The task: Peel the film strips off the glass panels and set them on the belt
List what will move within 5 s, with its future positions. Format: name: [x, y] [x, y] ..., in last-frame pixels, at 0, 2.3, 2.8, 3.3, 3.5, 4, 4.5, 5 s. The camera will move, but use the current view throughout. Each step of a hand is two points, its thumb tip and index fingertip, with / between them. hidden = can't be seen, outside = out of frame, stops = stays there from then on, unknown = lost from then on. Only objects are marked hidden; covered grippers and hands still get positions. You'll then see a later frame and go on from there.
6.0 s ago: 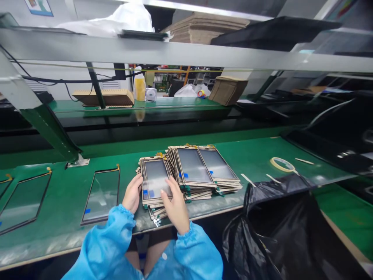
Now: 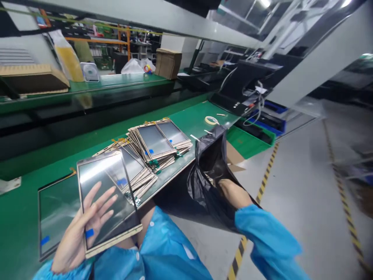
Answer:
glass panel with blue tab: [107, 202] [10, 254] [5, 247] outside stops
glass panel with blue tab: [128, 165] [128, 165] [128, 165] [128, 165] [128, 165] [122, 170] [113, 240] [104, 271]
thin beige film strip: hidden hidden hidden hidden hidden hidden [139, 228] [132, 259]
left hand: [99, 195]/[98, 182] outside outside [18, 237]/[12, 218] [112, 185]/[102, 173] [107, 172]/[100, 163] [89, 233]/[92, 211] [101, 249]/[112, 230]

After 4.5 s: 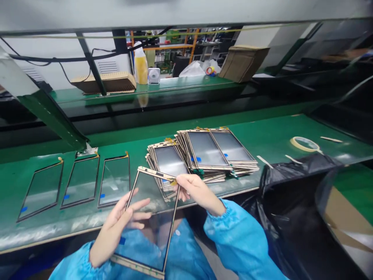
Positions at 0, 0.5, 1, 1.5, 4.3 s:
glass panel with blue tab: [149, 222] [138, 241] [146, 248] [147, 191] outside
thin beige film strip: [173, 226] [161, 249] [184, 214] [332, 215] hidden
left hand: [133, 205]/[136, 189] [140, 222]/[148, 214] [145, 225]/[154, 221] [143, 184]/[143, 171] [34, 169]/[28, 163]
right hand: [175, 175]/[175, 190] [164, 182]/[156, 179] [169, 193]/[169, 193] [359, 217]/[335, 214] [197, 193]/[194, 188]

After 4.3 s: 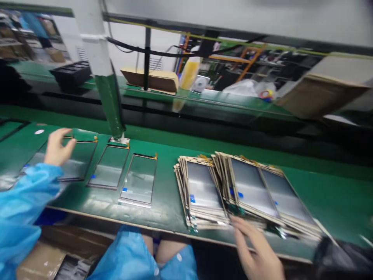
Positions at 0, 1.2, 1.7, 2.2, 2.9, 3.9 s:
glass panel with blue tab: [203, 185] [205, 189] [196, 196] [184, 204] [173, 244] [179, 226]
thin beige film strip: hidden hidden hidden hidden [200, 269] outside
left hand: [80, 138]/[76, 130] [196, 209]/[185, 187] unknown

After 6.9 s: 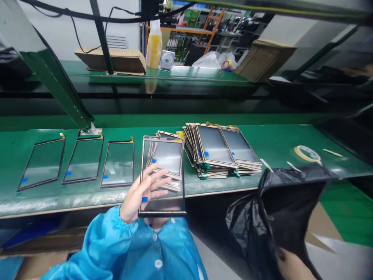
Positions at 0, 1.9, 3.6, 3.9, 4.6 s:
glass panel with blue tab: [163, 176] outside outside stops
left hand: [153, 174]/[158, 163] outside outside outside [157, 179]/[149, 162]

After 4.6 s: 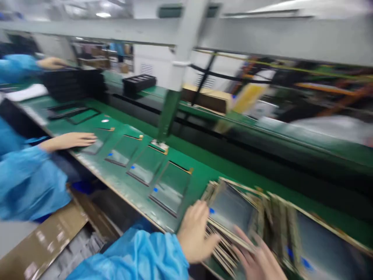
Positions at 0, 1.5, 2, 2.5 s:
glass panel with blue tab: [232, 209] [169, 262] [184, 245] [201, 200]
left hand: [210, 228]/[208, 202] [205, 268]/[196, 256] [211, 230]/[211, 226] [211, 201]/[215, 192]

